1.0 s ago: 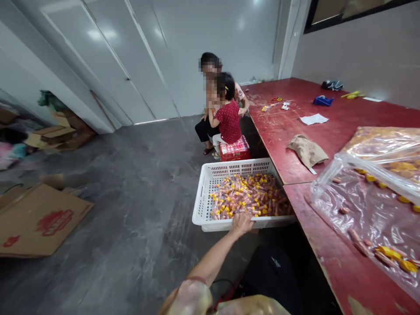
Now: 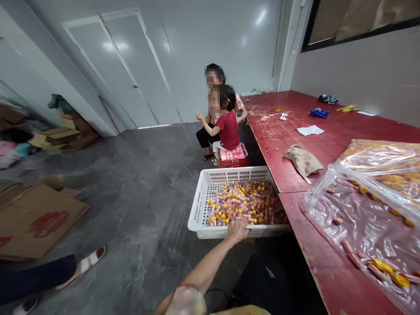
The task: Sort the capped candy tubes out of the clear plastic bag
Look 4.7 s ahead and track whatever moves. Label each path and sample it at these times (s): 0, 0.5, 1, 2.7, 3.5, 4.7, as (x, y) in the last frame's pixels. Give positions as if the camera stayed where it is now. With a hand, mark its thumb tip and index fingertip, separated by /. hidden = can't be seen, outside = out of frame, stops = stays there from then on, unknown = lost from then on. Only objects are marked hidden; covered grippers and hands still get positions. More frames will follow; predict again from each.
pink candy stick with yellow cap: hidden hidden hidden hidden (379, 243) outside

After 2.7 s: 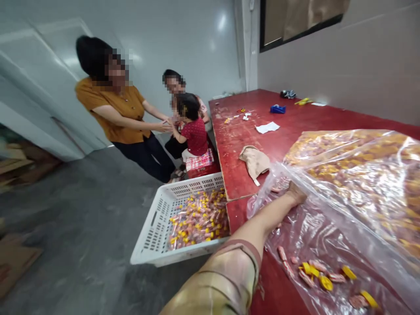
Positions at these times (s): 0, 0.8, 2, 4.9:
pink candy stick with yellow cap: hidden (294, 262) outside hidden

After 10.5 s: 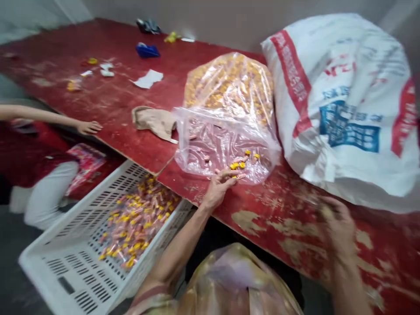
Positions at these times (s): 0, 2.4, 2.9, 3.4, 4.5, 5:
pink candy stick with yellow cap: hidden hidden (224, 168) (284, 212) (185, 203) hidden
clear plastic tube: hidden hidden hidden (299, 218) (190, 208) hidden
left hand: (239, 180)/(238, 175) (218, 135)/(222, 136) (224, 169)/(221, 165) (284, 210)/(277, 204) (183, 201)/(188, 197) (134, 227)/(130, 220)

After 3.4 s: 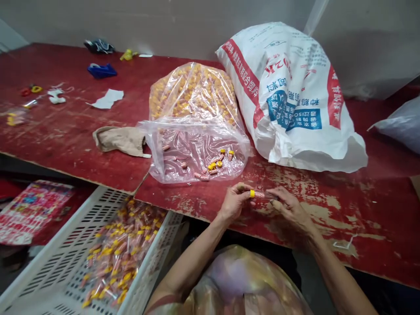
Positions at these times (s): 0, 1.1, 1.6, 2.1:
pink candy stick with yellow cap: (256, 194) (165, 214) hidden hidden
clear plastic tube: (270, 196) (171, 218) hidden hidden
left hand: (255, 192)/(250, 189) (162, 213)/(168, 207) (114, 256)/(107, 250) (199, 193)/(196, 183)

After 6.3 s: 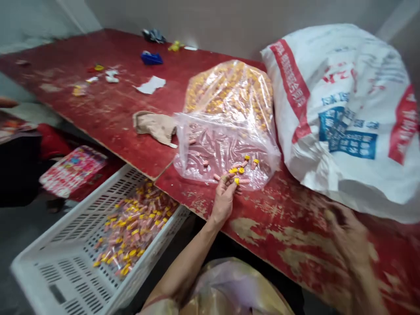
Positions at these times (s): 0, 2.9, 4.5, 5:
left hand: (239, 183)/(236, 177) (230, 174)/(226, 171) (140, 207)/(142, 206) unknown

